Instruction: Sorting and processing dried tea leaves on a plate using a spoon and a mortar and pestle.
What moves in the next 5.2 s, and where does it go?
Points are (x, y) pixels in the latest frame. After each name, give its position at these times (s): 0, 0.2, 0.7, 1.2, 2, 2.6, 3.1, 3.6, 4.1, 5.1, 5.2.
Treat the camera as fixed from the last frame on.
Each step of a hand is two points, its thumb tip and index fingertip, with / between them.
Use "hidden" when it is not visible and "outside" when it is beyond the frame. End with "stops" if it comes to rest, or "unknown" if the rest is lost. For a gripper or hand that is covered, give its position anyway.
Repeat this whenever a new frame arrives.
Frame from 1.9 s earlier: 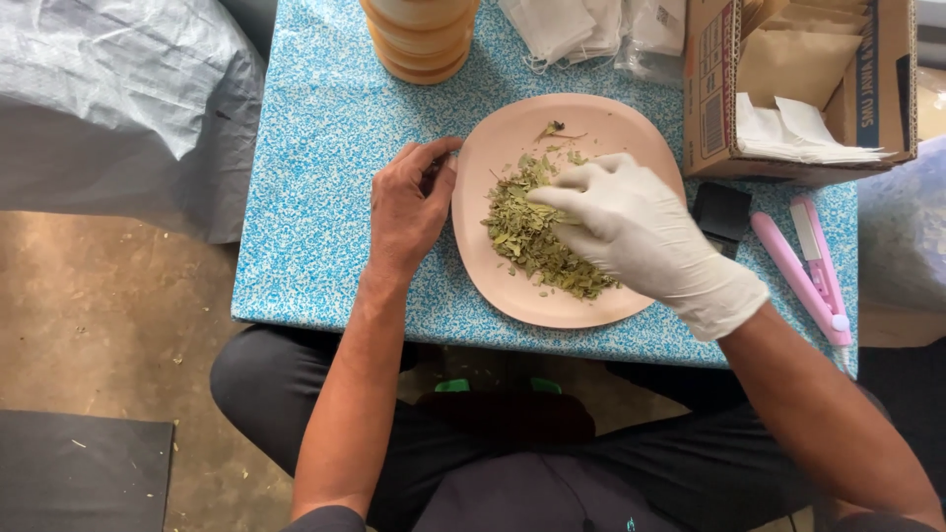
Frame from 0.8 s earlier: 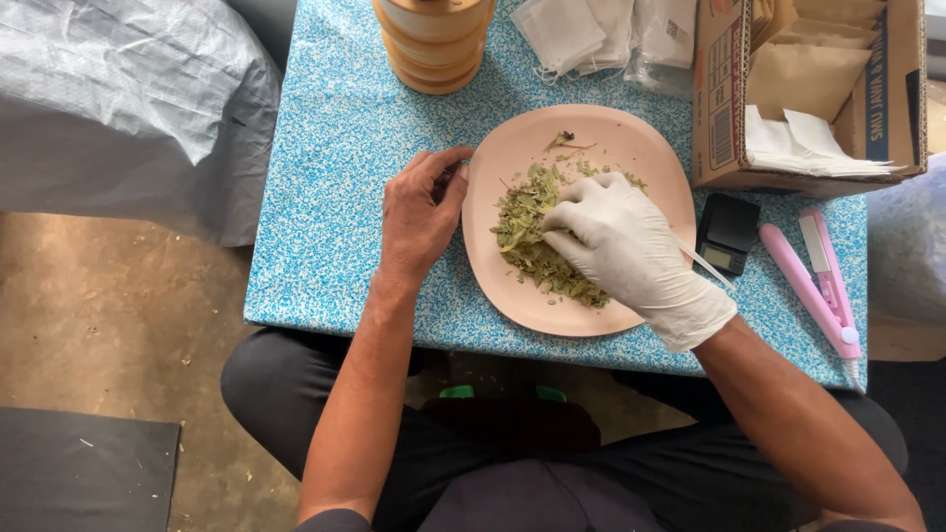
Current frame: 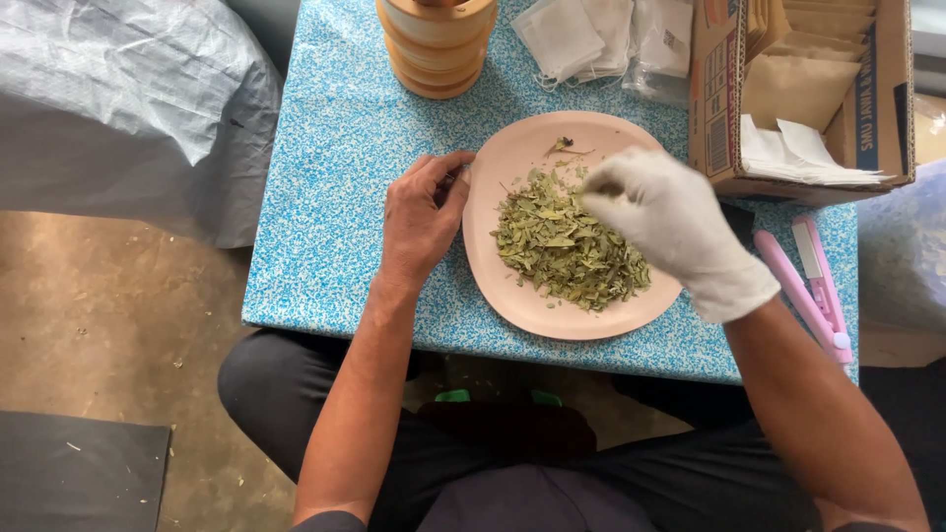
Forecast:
right hand: (581, 195)/(580, 204) (587, 149)/(596, 139) (579, 134)/(582, 127) (505, 179)/(520, 179) (551, 127)/(570, 124) (553, 254)/(543, 244) (551, 256)/(549, 250) (554, 245)/(564, 238) (573, 221)/(565, 217) (581, 139)/(567, 96) (582, 138)/(568, 98)

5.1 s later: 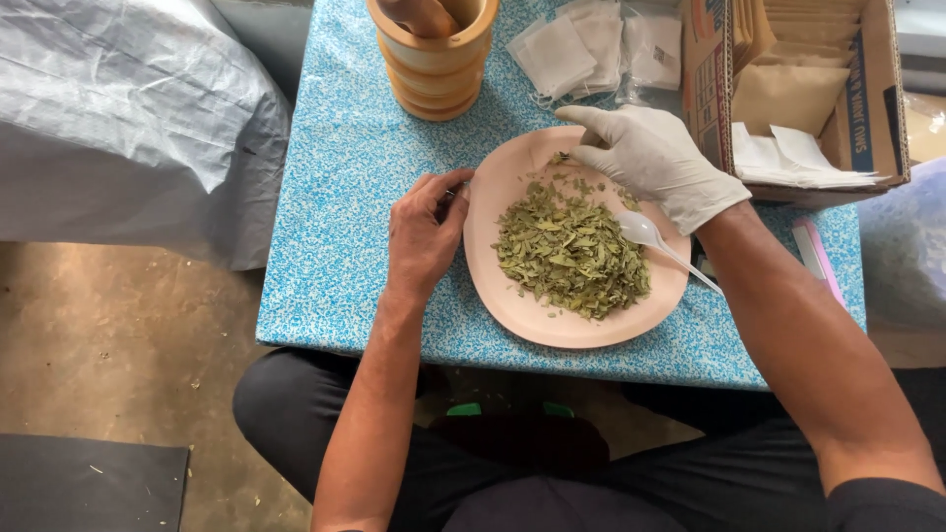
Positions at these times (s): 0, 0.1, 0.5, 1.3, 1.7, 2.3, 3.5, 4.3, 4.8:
right hand: (579, 155)/(563, 113) (579, 153)/(564, 115) (639, 247)/(618, 233) (617, 264)/(599, 266) (644, 296)/(651, 284) (633, 290)/(641, 282) (620, 200)/(614, 187) (662, 228)/(647, 215) (675, 249)/(688, 250)

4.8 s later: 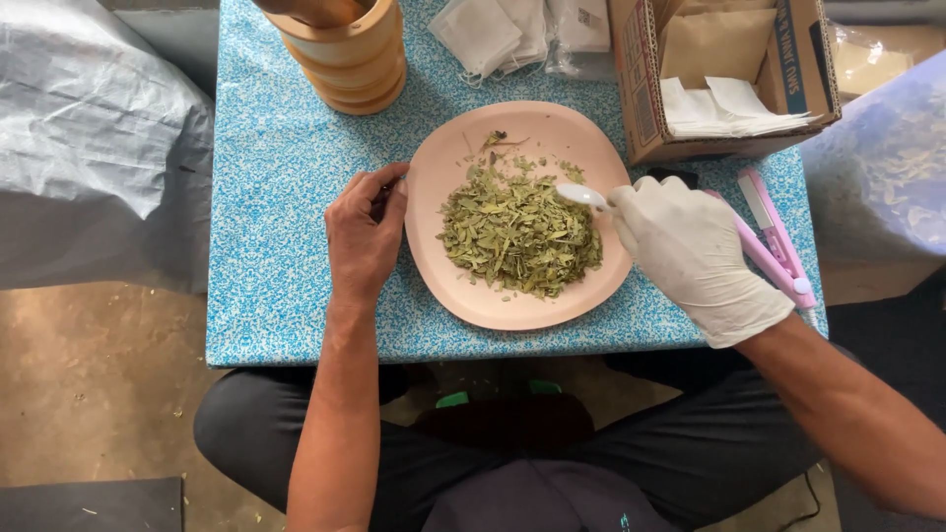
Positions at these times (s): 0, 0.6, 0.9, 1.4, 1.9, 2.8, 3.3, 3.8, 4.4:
white plastic spoon: (609, 207) (574, 235) (560, 234) (637, 250) (558, 255) (549, 248) (603, 239) (561, 223) (621, 188)
right hand: (620, 214)/(633, 214) (582, 238)/(588, 236) (581, 243)/(548, 223) (648, 255)/(637, 248) (557, 263)/(565, 252) (577, 262)/(560, 245) (611, 246)/(602, 239) (570, 231)/(564, 216) (628, 204)/(626, 178)

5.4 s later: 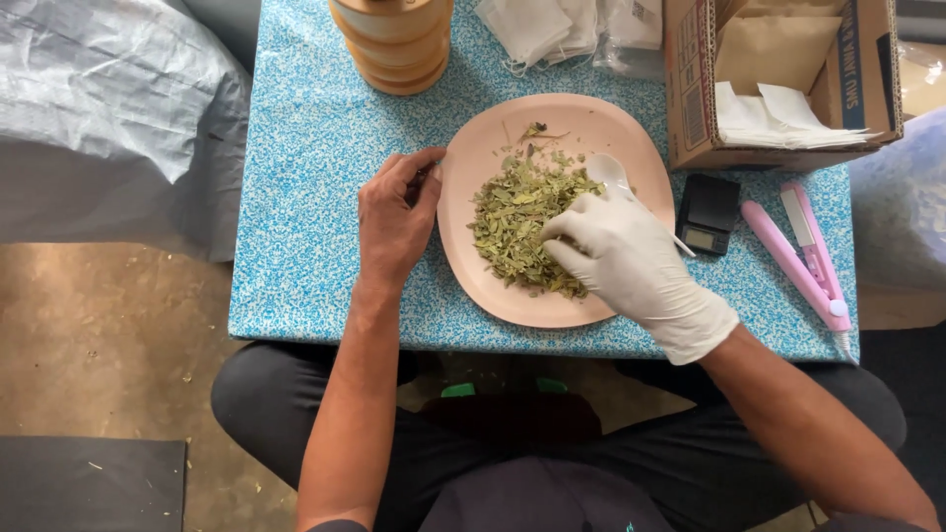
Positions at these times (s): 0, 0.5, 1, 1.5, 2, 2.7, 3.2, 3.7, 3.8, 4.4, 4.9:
pink plate: (556, 210) (556, 210) (556, 210) (556, 210) (556, 210) (556, 210) (553, 213) (533, 205) (528, 205) (530, 211) (534, 211)
pile of dried tea leaves: (540, 226) (540, 222) (541, 225) (568, 214) stops
left hand: (431, 171)/(441, 151) (432, 170)/(441, 149) (432, 171)/(441, 148) (431, 170)/(440, 148) (432, 167)/(440, 146) (433, 166)/(439, 146) (458, 125)/(457, 107) (415, 169)/(420, 131) (400, 195)/(394, 140) (423, 259)/(395, 197) (429, 130)/(442, 105)
right hand: (546, 241)/(548, 235) (537, 254)/(550, 245) (565, 232)/(563, 233) (574, 133)/(556, 114) (546, 118)/(550, 114) (570, 113)/(556, 105) (664, 258)/(687, 299) (638, 267)/(635, 266) (646, 253)/(641, 244) (651, 223)/(657, 170) (607, 321)/(601, 284)

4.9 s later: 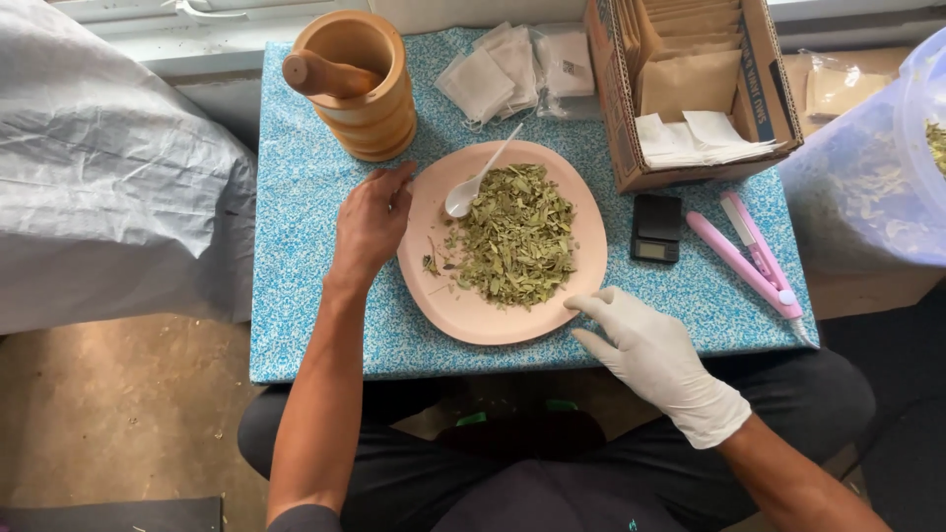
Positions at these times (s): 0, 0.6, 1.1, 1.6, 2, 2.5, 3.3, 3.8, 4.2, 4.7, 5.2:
pile of dried tea leaves: (514, 233) (514, 233) (507, 216) (509, 215) stops
left hand: (404, 186)/(414, 164) (422, 283)/(392, 206) (430, 300)/(393, 223) (439, 305)/(400, 232) (440, 304)/(407, 234) (437, 304)/(413, 234) (439, 307)/(408, 232) (430, 296)/(401, 230) (418, 259)/(394, 206) stops
right hand: (577, 331)/(568, 299) (603, 239)/(606, 205) (554, 222)/(543, 216) (546, 223)/(553, 217) (549, 205)/(544, 196) (581, 212)/(569, 196) (532, 220)/(533, 206) (585, 218)/(582, 215) (565, 268)/(586, 254) (579, 235)/(582, 230) (561, 245)/(556, 234)

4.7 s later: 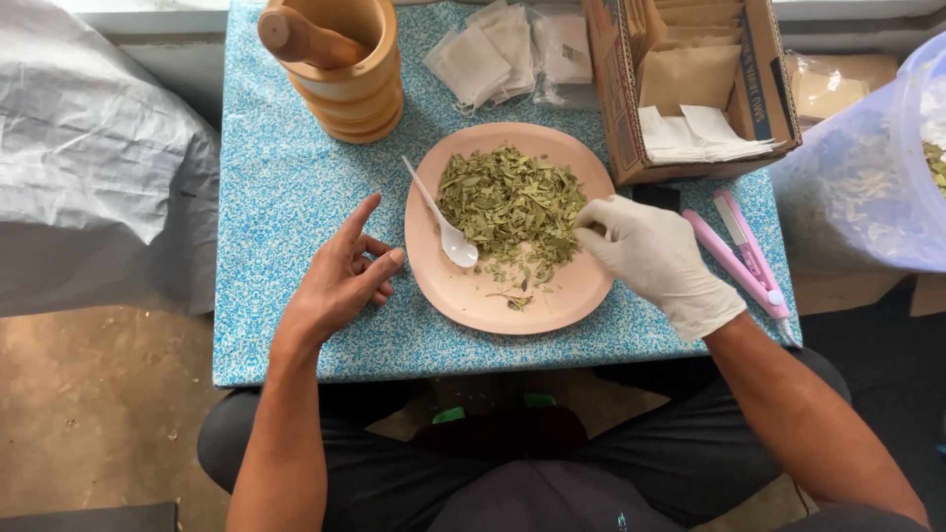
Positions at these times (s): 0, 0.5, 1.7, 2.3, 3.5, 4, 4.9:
white plastic spoon: (442, 220) (442, 220) (442, 220) (442, 220) (478, 237) (497, 247) (594, 218)
left hand: (401, 254)/(375, 198) (401, 253)/(376, 200) (408, 267)/(384, 206) (403, 266)/(397, 227) (408, 259)/(400, 230) (407, 257)/(399, 229) (408, 255)/(407, 229)
right hand: (577, 233)/(579, 228) (560, 243)/(555, 232) (621, 246)/(596, 243) (427, 154)/(444, 143) (476, 238)/(464, 232) (510, 232)/(492, 225) (633, 209)/(624, 194)

